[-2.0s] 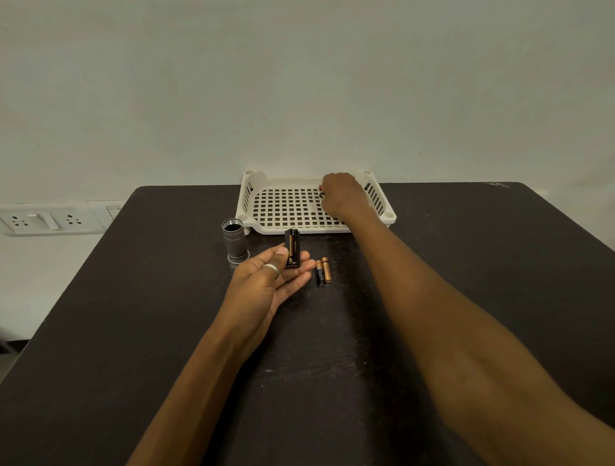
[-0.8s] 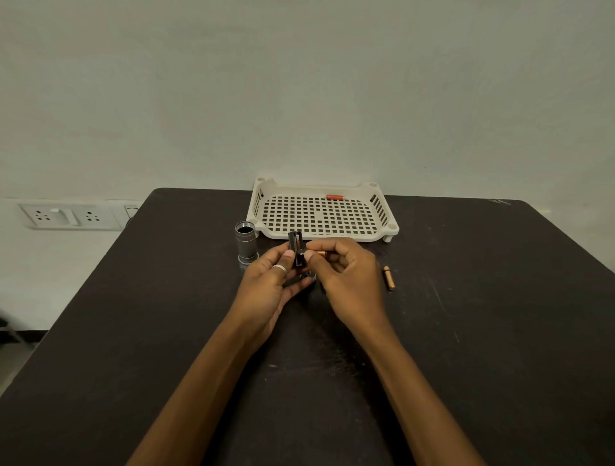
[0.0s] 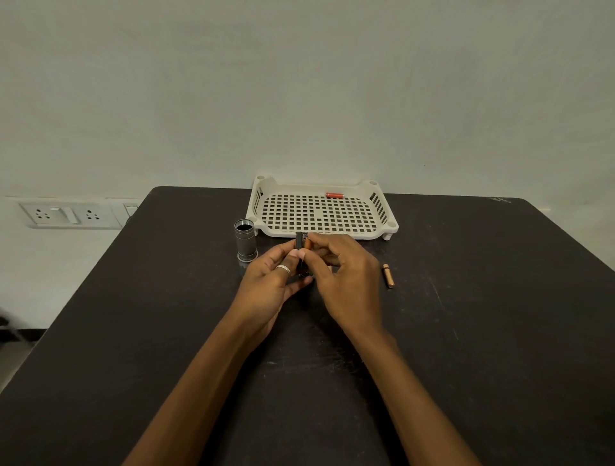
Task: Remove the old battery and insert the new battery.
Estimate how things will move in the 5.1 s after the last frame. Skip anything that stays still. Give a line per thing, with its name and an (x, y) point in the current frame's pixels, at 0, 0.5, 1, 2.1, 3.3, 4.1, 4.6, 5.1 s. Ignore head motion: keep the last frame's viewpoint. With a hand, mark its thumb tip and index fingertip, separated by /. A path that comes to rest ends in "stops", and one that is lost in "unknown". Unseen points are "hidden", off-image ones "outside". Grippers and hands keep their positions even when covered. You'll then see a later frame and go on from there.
right hand: (303, 251)/(309, 234) (304, 274)/(308, 232) (304, 274)/(304, 234) (301, 274)/(311, 243) (299, 269)/(313, 220) (304, 272)/(319, 217) (306, 272)/(310, 225) (334, 207)/(330, 201)

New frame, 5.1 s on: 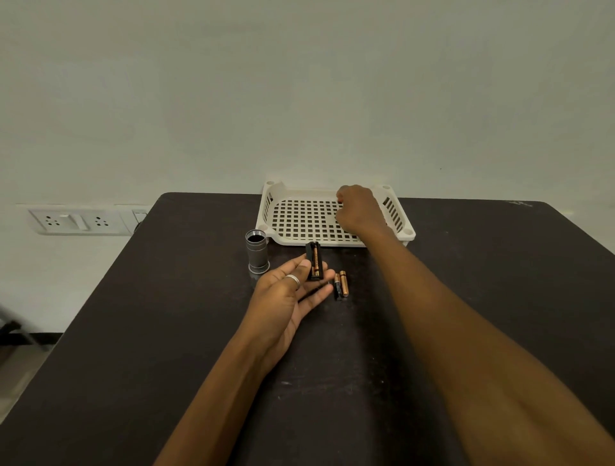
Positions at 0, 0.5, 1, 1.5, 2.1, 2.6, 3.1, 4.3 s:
black battery holder: (314, 260) (316, 261) (315, 259) (310, 260) (314, 261) (312, 259) (305, 257) (327, 251)
red battery: (351, 205) (351, 205) (351, 205) (331, 253) (323, 252) (318, 260) (311, 255) hidden
left hand: (307, 263)/(320, 258) (307, 262)/(320, 257) (308, 263)/(321, 258) (306, 263)/(318, 250) (312, 264)/(324, 249) (310, 262)/(319, 247) (313, 260)/(317, 246) (284, 266)/(230, 238)
right hand: (348, 212)/(343, 206) (353, 208)/(349, 201) (349, 211)/(341, 204) (329, 258)/(325, 238) (320, 255)/(324, 238) (313, 284)/(317, 236) (316, 280)/(313, 240) (330, 252)/(338, 230)

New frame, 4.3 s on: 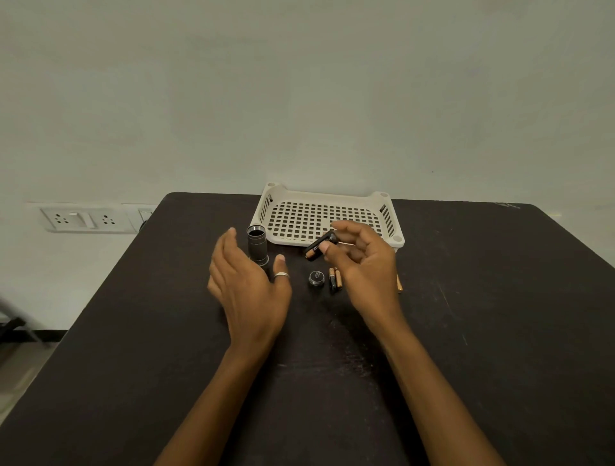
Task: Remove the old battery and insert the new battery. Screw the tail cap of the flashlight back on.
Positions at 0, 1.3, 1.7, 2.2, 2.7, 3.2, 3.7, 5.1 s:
silver flashlight body: (258, 247) (290, 251) (281, 246) (282, 247) (287, 251) (290, 254) (292, 255) (293, 259)
black battery holder: (321, 245) (319, 238) (299, 234) (301, 234) (310, 244) (316, 248) hidden hidden
silver tail cap: (316, 280) (316, 280) (316, 280) (326, 247) (331, 242) (326, 247) (322, 251) (324, 257)
left hand: (281, 260)/(232, 233) (285, 267)/(281, 235) (278, 261)/(275, 234) (280, 260)/(277, 234) (279, 268)/(280, 238) (281, 271)/(283, 242) (282, 273)/(286, 243) (279, 276)/(287, 245)
right hand: (325, 246)/(332, 226) (319, 240)/(324, 228) (310, 273)/(317, 252) (318, 253)/(322, 236) (325, 247)/(329, 228) (324, 252)/(321, 229) (323, 262)/(320, 237) (322, 262)/(322, 249)

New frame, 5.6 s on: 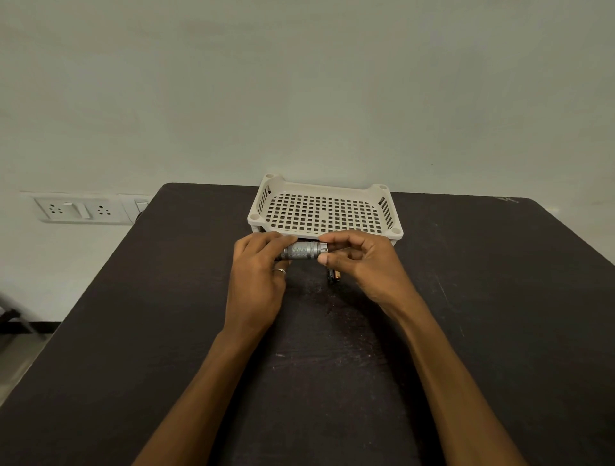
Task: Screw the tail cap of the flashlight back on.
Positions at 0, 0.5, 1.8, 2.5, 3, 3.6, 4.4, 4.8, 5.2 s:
right hand: (322, 261)/(321, 241) (322, 254)/(322, 246) (322, 263)/(321, 244) (327, 235)/(328, 274) (322, 245)/(323, 248) (329, 231)/(332, 272) (324, 263)/(325, 238) (321, 264)/(324, 240) (321, 267)/(323, 243)

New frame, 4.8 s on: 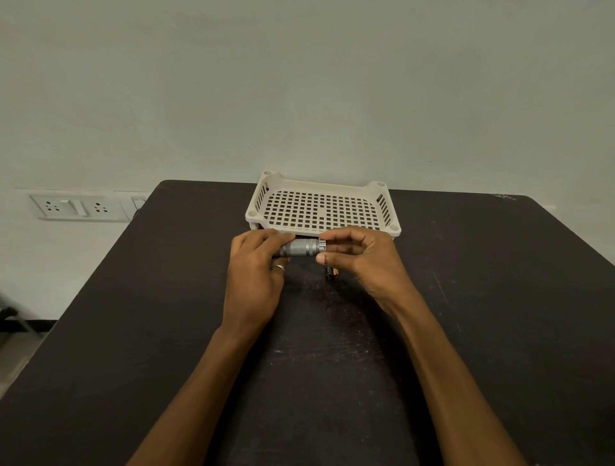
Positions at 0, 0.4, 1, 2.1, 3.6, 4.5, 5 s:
silver tail cap: (322, 246) (323, 248) (324, 247) (325, 252) (326, 251) (339, 243) (336, 247)
left hand: (278, 264)/(286, 234) (278, 265)/(286, 235) (278, 264)/(288, 236) (277, 264)/(289, 238) (276, 264)/(289, 235) (279, 228)/(286, 235) (278, 230)/(285, 233)
right hand: (319, 261)/(322, 237) (319, 264)/(321, 240) (320, 258)/(323, 243) (323, 243)/(323, 255) (322, 258)/(324, 249) (328, 253)/(326, 236) (333, 228)/(324, 252)

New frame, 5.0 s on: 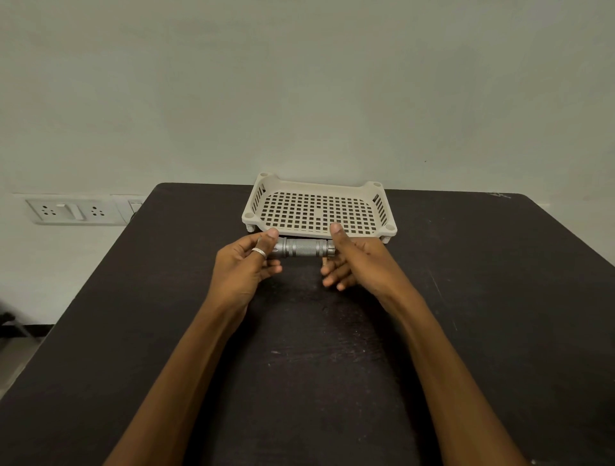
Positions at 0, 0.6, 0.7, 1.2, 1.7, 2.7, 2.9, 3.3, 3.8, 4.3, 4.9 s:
right hand: (329, 229)/(320, 252) (329, 228)/(327, 269) (330, 228)/(326, 262) (323, 250)/(324, 252) (324, 254)/(324, 242) (327, 236)/(327, 263) (329, 232)/(327, 267) (324, 250)/(325, 247) (326, 234)/(325, 259) (325, 239)/(324, 258) (328, 228)/(326, 262)

